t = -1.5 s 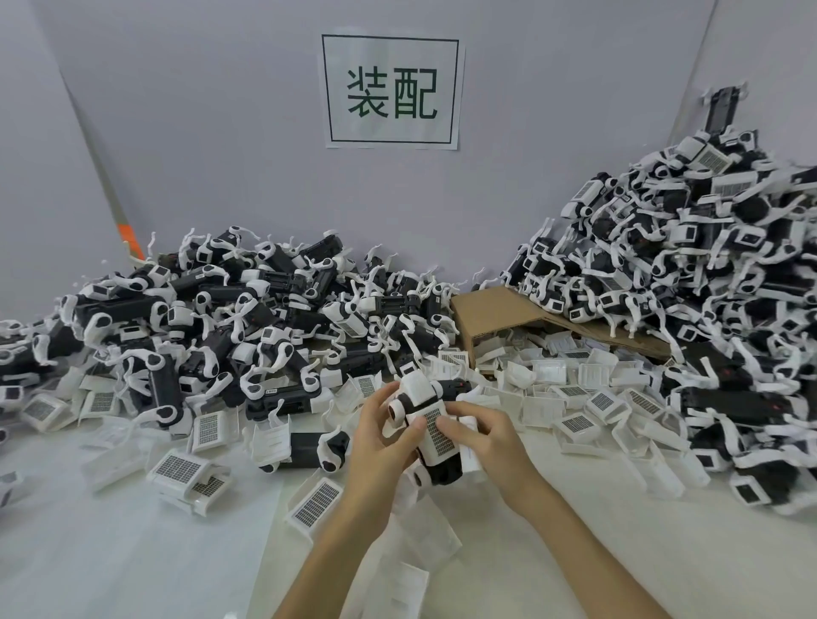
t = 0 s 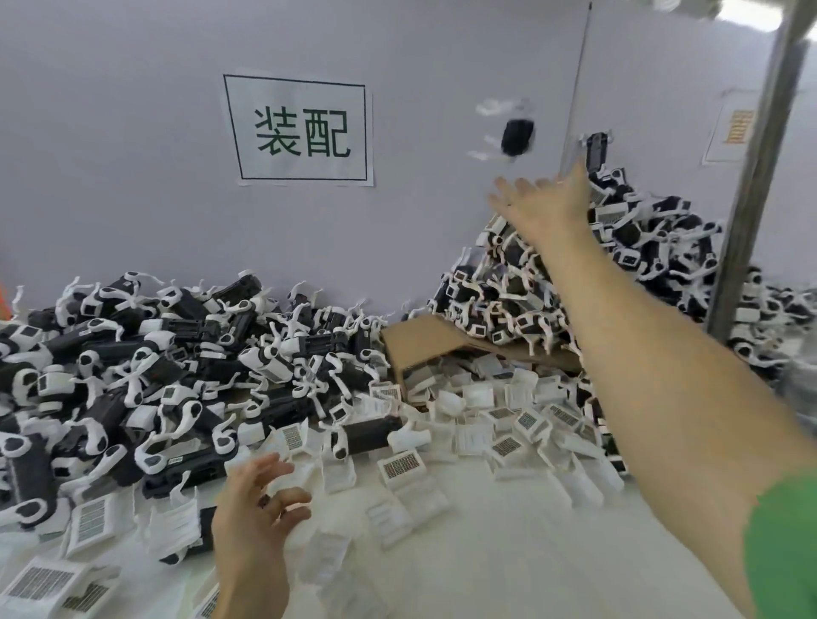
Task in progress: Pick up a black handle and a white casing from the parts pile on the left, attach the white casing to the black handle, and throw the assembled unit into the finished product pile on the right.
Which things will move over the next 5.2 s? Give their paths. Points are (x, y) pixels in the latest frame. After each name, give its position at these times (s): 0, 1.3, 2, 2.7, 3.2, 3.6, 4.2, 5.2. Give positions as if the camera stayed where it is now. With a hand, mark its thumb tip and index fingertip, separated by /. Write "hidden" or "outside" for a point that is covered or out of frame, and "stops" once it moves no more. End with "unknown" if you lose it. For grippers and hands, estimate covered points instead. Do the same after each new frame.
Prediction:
black handle with white arms: (200, 532) (321, 497) (339, 466) (341, 472) (368, 447) (360, 478) (319, 461) (340, 457)
white casing with grid panel: hidden hidden hidden hidden hidden hidden (405, 473) (391, 429)
left hand: (261, 461)/(279, 456) (281, 482)/(299, 482) (248, 461)/(269, 468) (256, 459)/(285, 443) (297, 473)/(299, 444) (373, 487)/(372, 458) (319, 448)/(334, 457) (359, 481)/(357, 453)
right hand: (556, 157)/(516, 190) (421, 459)/(393, 459) (329, 511)/(368, 408) (331, 506)/(354, 412) (367, 452)/(385, 429) (359, 459)/(356, 450) (410, 450)/(402, 457) (414, 433)/(408, 413)

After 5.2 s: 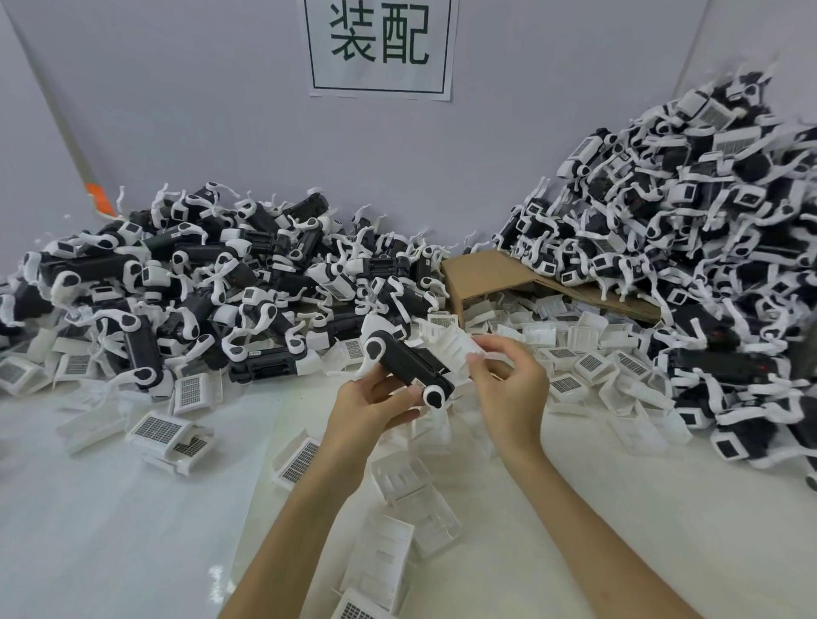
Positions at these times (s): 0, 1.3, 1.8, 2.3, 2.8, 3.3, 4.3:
black handle with white arms: (407, 362) (408, 364) (404, 369) (403, 370) (392, 378) (397, 382) (417, 387)
white casing with grid panel: (453, 348) (426, 355) (422, 362) (411, 365) (397, 381) (402, 385) hidden
left hand: (420, 389)/(420, 364) (422, 383)/(423, 365) (428, 389)/(428, 370) (416, 388)/(425, 367) (415, 367)/(417, 357) (410, 367)/(430, 361) (402, 412)/(413, 392)
right hand: (476, 355)/(473, 335) (451, 363)/(436, 355) (424, 374)/(422, 346) (425, 371)/(418, 351) (412, 380)/(412, 353) (404, 385)/(409, 352) (390, 412)/(406, 370)

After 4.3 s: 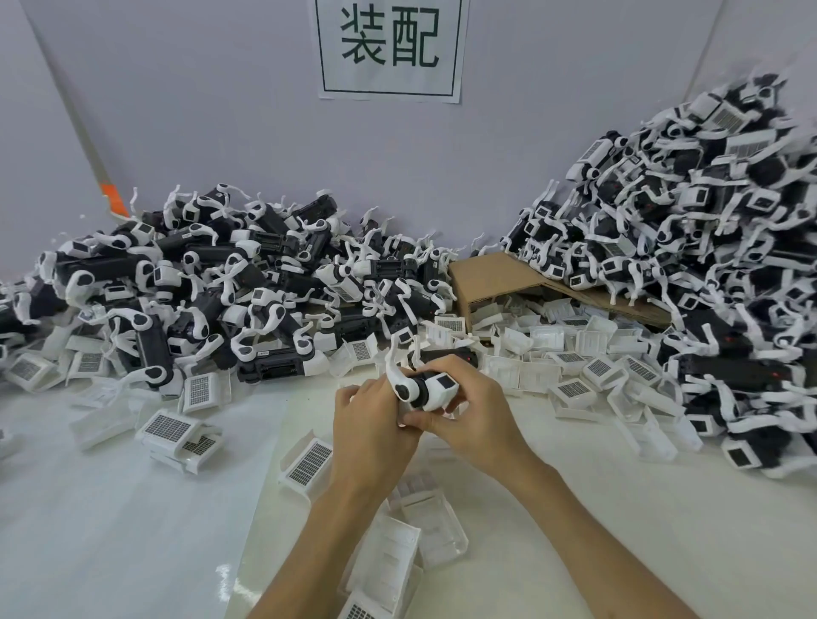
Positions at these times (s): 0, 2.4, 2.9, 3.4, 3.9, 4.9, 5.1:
black handle with white arms: (446, 359) (446, 359) (446, 359) (458, 345) (474, 361) (384, 364) (378, 361)
bunch of white casings: (406, 540) (400, 486) (406, 378) (402, 385) hidden hidden hidden
left hand: (408, 414)/(419, 394) (307, 360)/(340, 359) (368, 361)/(386, 362) (443, 416)/(455, 406) (437, 421)/(447, 399) (425, 376)/(409, 380) (396, 355)/(409, 372)
right hand: (396, 414)/(413, 373) (375, 506)/(372, 460) (398, 350)/(404, 329) (494, 356)/(484, 348) (487, 349)/(479, 343) (449, 415)/(444, 404) (449, 424)/(444, 402)

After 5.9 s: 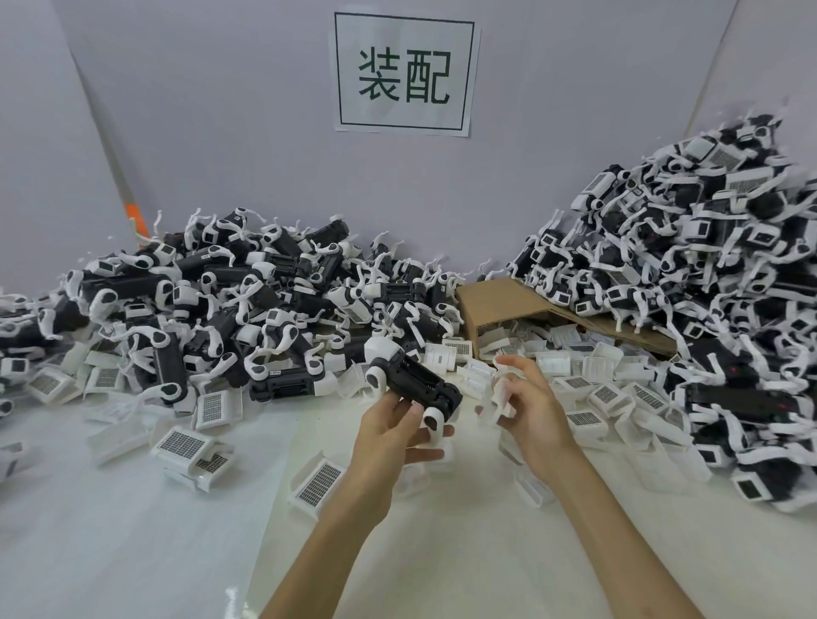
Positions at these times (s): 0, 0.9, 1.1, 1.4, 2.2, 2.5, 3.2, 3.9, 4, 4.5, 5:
black handle with white arms: (414, 380) (448, 413) (442, 411) (438, 409) (443, 412) (445, 410) (448, 411) (459, 404) (456, 410) (481, 431) outside
white casing with grid panel: (497, 398) (460, 403) (456, 402) (448, 403) (447, 414) (450, 412) (448, 416) (456, 403) (453, 408) (463, 432) hidden
left hand: (416, 405)/(431, 391) (441, 424)/(462, 415) (442, 406)/(462, 413) (457, 404)/(458, 398) (460, 415)/(457, 407) (472, 425)/(460, 408) (470, 435)/(457, 416) (458, 411)/(440, 395) (450, 404)/(438, 401) (320, 387)/(358, 393) (343, 392)/(373, 399)
right hand: (500, 386)/(490, 360) (459, 395)/(463, 365) (452, 392)/(453, 376) (455, 393)/(447, 378) (449, 388)/(423, 392) (446, 386)/(424, 405) (447, 387)/(423, 396) (482, 375)/(471, 364) (476, 381)/(459, 371) (478, 387)/(452, 383) (599, 189)/(591, 186)

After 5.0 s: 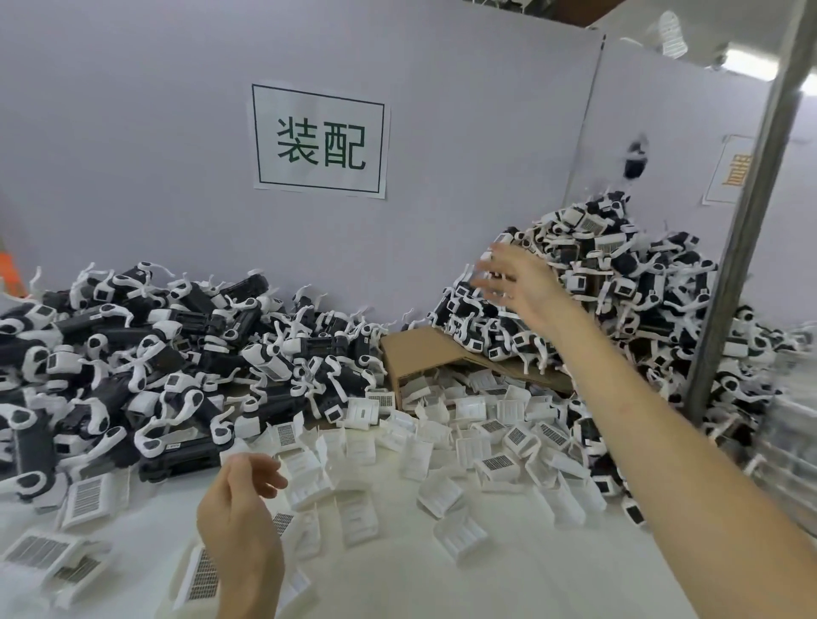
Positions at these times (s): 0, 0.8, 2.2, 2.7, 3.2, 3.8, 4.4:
black handle with white arms: (183, 459) (183, 459) (387, 398) (370, 487) (306, 461) (304, 443) (310, 449)
white casing with grid panel: hidden hidden hidden hidden (359, 515) (367, 462) (381, 464)
black handle with white arms: hidden hidden (416, 452) (416, 439) (415, 426) stops
left hand: (247, 463)/(281, 468) (265, 472)/(291, 476) (292, 441)/(329, 472) (332, 446)/(377, 501) (280, 436)/(333, 448) (301, 442)/(314, 438) (314, 446)/(334, 440)
right hand: (489, 254)/(485, 250) (245, 424)/(277, 350) (416, 406)/(401, 394) (377, 437)/(361, 421) (342, 515)/(352, 512) (355, 477)/(372, 437) (385, 440)/(374, 446)

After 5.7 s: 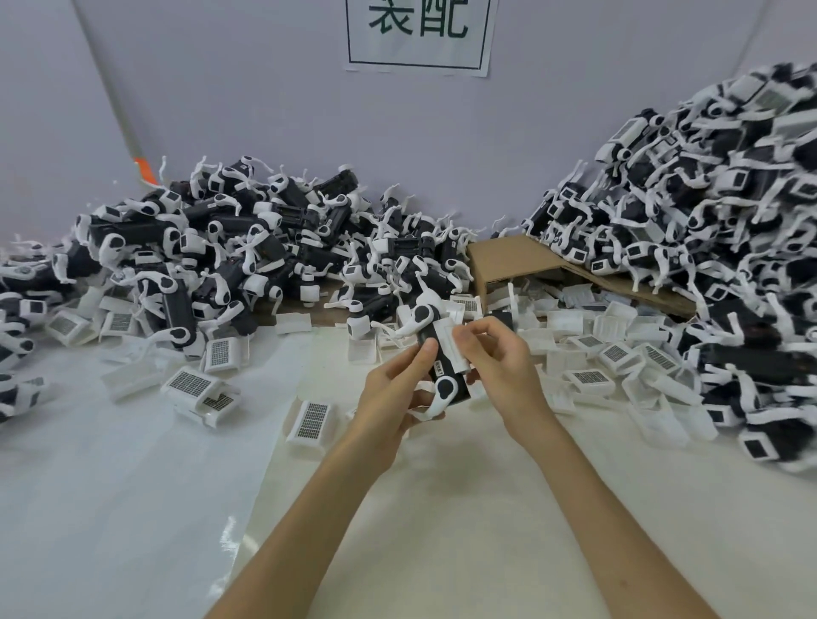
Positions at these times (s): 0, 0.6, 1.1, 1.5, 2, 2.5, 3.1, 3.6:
black handle with white arms: (442, 357) (441, 360) (444, 360) (435, 364) (433, 365) (430, 362) (431, 362) (424, 366)
white casing with grid panel: (452, 345) (444, 345) (446, 355) (439, 367) (437, 369) (436, 365) (436, 365) (428, 375)
left hand: (438, 343)/(451, 348) (427, 338)/(454, 359) (461, 355)/(463, 347) (445, 348)/(454, 337) (436, 343)/(450, 338) (429, 345)/(444, 337) (438, 349)/(453, 350) (441, 345)/(446, 345)
right hand: (453, 324)/(454, 344) (457, 339)/(438, 346) (453, 356)/(439, 341) (440, 364)/(433, 342) (442, 364)/(436, 344) (423, 372)/(427, 351) (423, 373)/(426, 359) (439, 356)/(421, 359)

